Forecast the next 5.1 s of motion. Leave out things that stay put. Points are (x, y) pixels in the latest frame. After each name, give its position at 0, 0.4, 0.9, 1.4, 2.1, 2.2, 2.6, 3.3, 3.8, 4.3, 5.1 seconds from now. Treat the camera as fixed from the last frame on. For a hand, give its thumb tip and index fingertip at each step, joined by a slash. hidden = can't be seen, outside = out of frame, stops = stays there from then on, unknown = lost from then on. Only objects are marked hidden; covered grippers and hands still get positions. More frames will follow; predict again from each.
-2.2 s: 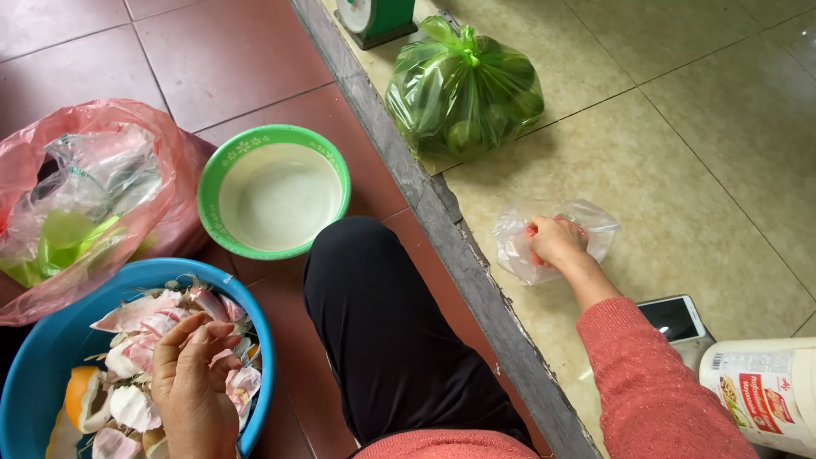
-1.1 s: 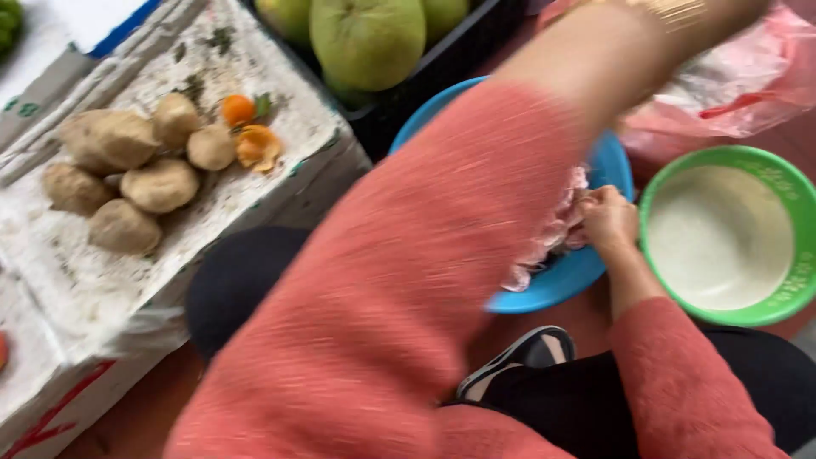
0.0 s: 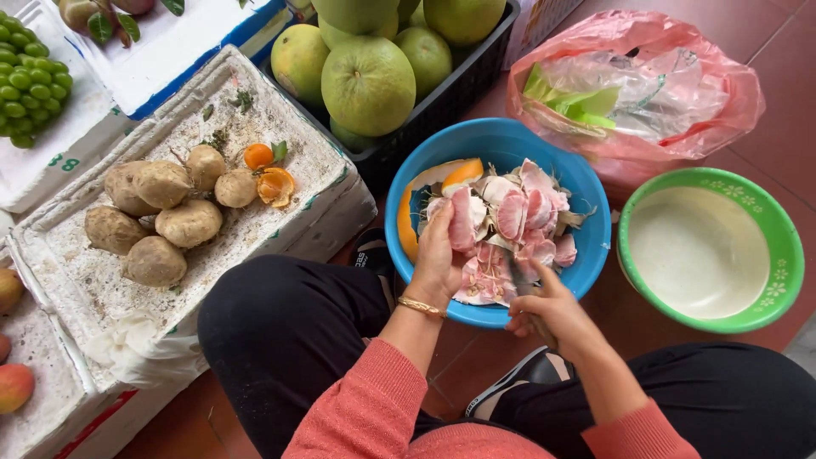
small knife with wooden handle: (528, 296) (530, 296) (515, 283) (517, 272) (535, 295) (530, 282) (536, 273) (561, 295) (548, 279) (562, 292) (575, 294)
pink pomelo segment: (462, 219) (481, 223) (493, 225) (499, 228) (505, 235) (507, 236) (514, 245) (514, 247) (526, 251) stops
left hand: (448, 197)/(455, 208) (457, 205)/(476, 203) (467, 210)/(484, 222) (478, 216)/(493, 219) (484, 213)/(502, 213) (487, 213)/(502, 216) (501, 206)/(502, 234) (500, 213)/(523, 207) (508, 225)/(523, 217) (509, 214)/(527, 220) (518, 213)/(537, 211)
right hand: (515, 304)/(534, 257) (527, 300)/(523, 247) (514, 302)/(510, 257) (514, 292)/(521, 266) (533, 315)/(535, 260) (529, 307)/(533, 247) (538, 293)/(551, 235) (563, 319)/(573, 242) (546, 303)/(563, 239) (562, 316)/(579, 252) (574, 317)/(592, 244)

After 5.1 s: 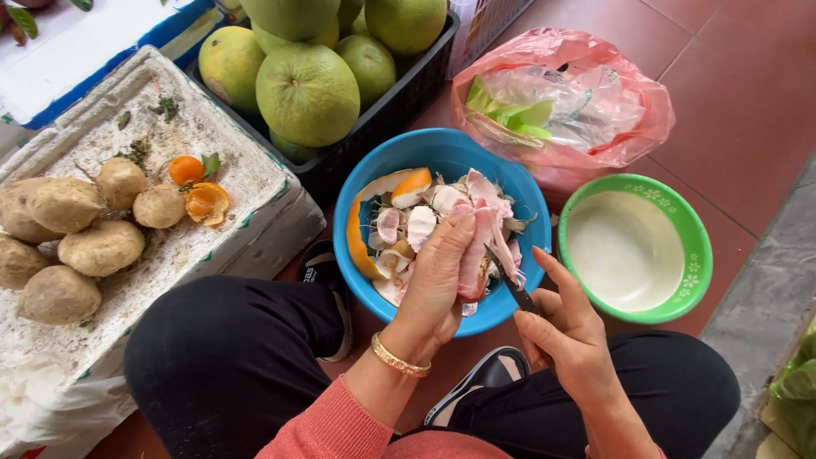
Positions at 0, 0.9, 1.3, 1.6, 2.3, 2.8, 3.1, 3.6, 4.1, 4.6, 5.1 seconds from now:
small knife with wooden handle: (522, 297) (529, 289) (534, 292) (536, 286) (545, 279) (531, 268) (548, 279) (542, 253) (485, 289) (446, 313) (446, 313)
pink pomelo segment: (476, 255) (484, 265) (488, 270) (491, 273) (492, 276) (498, 285) (495, 281) (481, 294) (447, 262) (454, 255) (464, 265)
strip of pomelo pith: (504, 254) (508, 255) (515, 260) (516, 260) (541, 268) (525, 277) (544, 265) (564, 241) hidden hidden hidden
left hand: (467, 220)/(485, 219) (476, 229)/(494, 230) (486, 236)/(502, 235) (485, 237)/(502, 232) (487, 243)/(510, 227) (495, 250)/(509, 235) (496, 249)/(515, 227) (485, 263)/(503, 253) (435, 225)/(453, 229) (446, 223)/(449, 229) (458, 229)/(468, 240)
right hand: (521, 319)/(535, 249) (526, 317)/(541, 246) (531, 313)/(538, 247) (527, 307)/(537, 246) (543, 293)/(523, 242) (526, 292)/(522, 239) (549, 279)/(524, 239) (554, 258)/(524, 233) (459, 272)/(457, 264) (475, 251)/(474, 235) (487, 259)/(479, 255)

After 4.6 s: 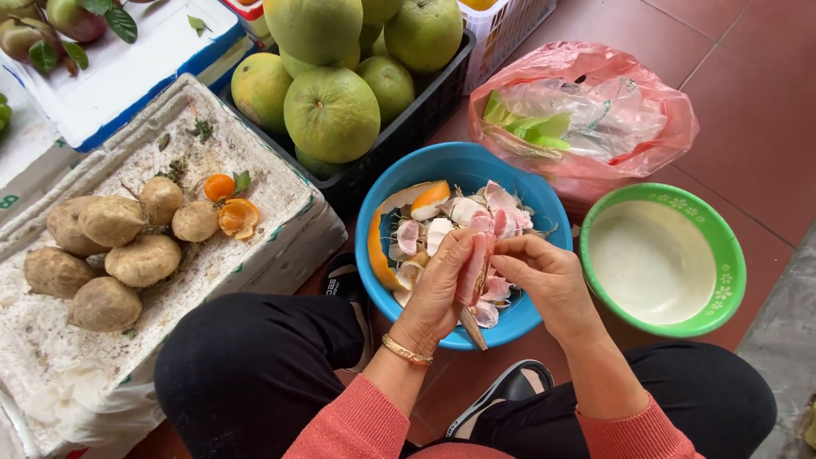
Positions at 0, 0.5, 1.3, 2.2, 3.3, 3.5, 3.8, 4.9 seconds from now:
pink pomelo segment: (474, 265) (484, 275) (494, 272) (463, 262) (473, 270) (432, 258) (453, 251) (494, 264)
thin pink pomelo membrane: hidden hidden hidden (482, 276) (509, 237) (549, 230) hidden hidden
left hand: (465, 234)/(468, 240) (477, 240)/(487, 250) (492, 254)/(504, 238) (471, 250)/(465, 220) (477, 246)/(481, 242) (425, 224)/(436, 217) (454, 237)/(452, 223) (485, 257)/(478, 234)
right hand: (495, 261)/(494, 245) (508, 268)/(500, 265) (518, 273)/(507, 274) (493, 295)/(486, 291) (526, 238)/(535, 246) (552, 252)/(556, 251) (474, 277)/(477, 232) (519, 250)/(514, 246)

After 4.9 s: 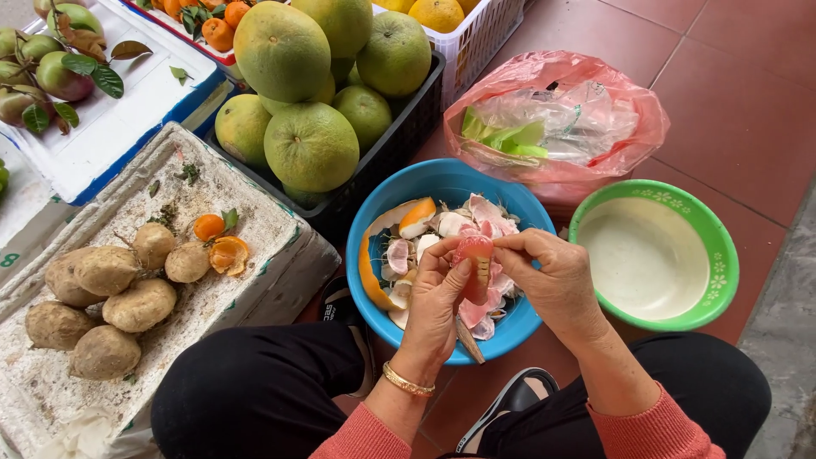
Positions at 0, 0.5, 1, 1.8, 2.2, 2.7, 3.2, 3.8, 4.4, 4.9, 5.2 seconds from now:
pink pomelo segment: (476, 266) (480, 268) (479, 265) (475, 267) (474, 270) (482, 285) (482, 277) (469, 276) (459, 273) (459, 276) (415, 266)
thin pink pomelo membrane: hidden hidden hidden hidden hidden hidden hidden (480, 286) (475, 277) (490, 246) (481, 263)
left hand: (467, 261)/(459, 240) (471, 261)/(463, 241) (476, 263)/(467, 237) (493, 273)/(474, 230) (486, 276)/(483, 243) (477, 268)/(484, 251) (501, 281)/(493, 244) (451, 248)/(462, 235) (449, 244)/(452, 233) (451, 243)/(461, 235) (394, 237)/(406, 225)
right hand: (497, 251)/(492, 247) (509, 244)/(497, 245) (511, 242)/(502, 248) (496, 274)/(493, 268) (496, 277)/(491, 276) (504, 278)/(499, 275) (502, 279)/(499, 277) (506, 267)/(502, 267) (485, 295)/(488, 300) (515, 244)/(512, 248) (495, 282)/(498, 283)

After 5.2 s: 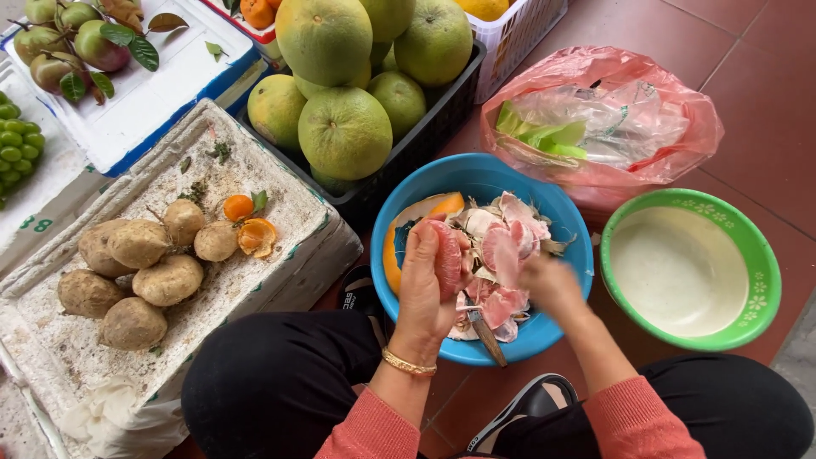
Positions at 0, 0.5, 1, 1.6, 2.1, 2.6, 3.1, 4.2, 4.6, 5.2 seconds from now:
pink pomelo segment: (445, 259) (462, 254) (479, 269) (478, 272) (485, 266) (479, 273) (486, 275) (483, 267) (475, 270) (471, 268)
left hand: (427, 228)/(438, 216) (432, 234)/(457, 207) (462, 239)/(475, 224) (464, 244)/(474, 232) (493, 252)/(500, 234) (462, 241)/(470, 225) (469, 244)/(476, 229) (476, 240)/(487, 224) (456, 237)/(467, 220) (449, 235)/(462, 219)
right hand: (519, 280)/(522, 281) (471, 253)/(478, 241) (491, 258)/(487, 257) (498, 267)/(495, 262) (494, 265)/(496, 265) (495, 258)/(501, 255) (504, 259)/(503, 259) (495, 283)/(503, 253) (501, 274)/(503, 261) (498, 282)/(491, 276)

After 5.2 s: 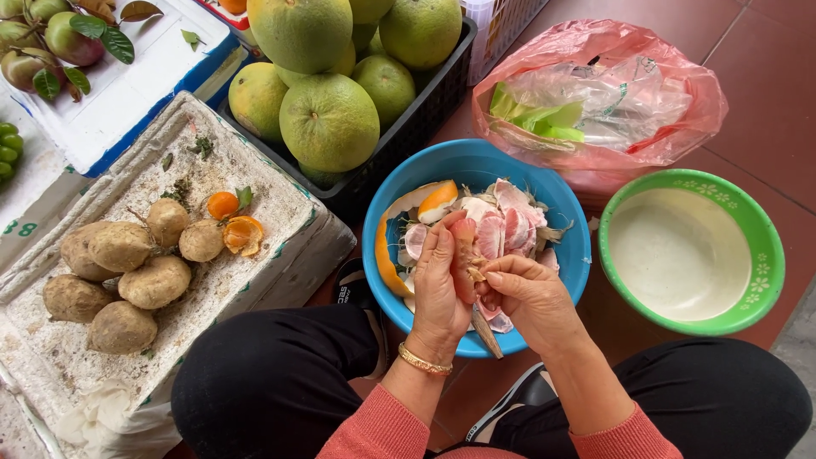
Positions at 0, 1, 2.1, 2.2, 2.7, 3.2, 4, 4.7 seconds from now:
small knife with wooden handle: (483, 329) (483, 329) (483, 329) (483, 329) (483, 329) (507, 331) outside outside
pink pomelo segment: (465, 261) (475, 269) (468, 264) (473, 261) (456, 261) (444, 250) (530, 270) (535, 281)
left hand: (441, 229)/(454, 211) (466, 232)/(479, 216) (446, 231)/(464, 224) (450, 228)/(465, 217) (421, 225)/(452, 213) (401, 219)/(447, 206) (489, 225)/(535, 225) (482, 245)/(539, 237)
right hand: (494, 275)/(486, 269) (489, 289)/(487, 288) (515, 259)/(513, 243) (489, 270)/(489, 243) (492, 290)/(502, 262) (509, 326)/(506, 286) (624, 382)/(633, 318) (570, 402)/(582, 333)

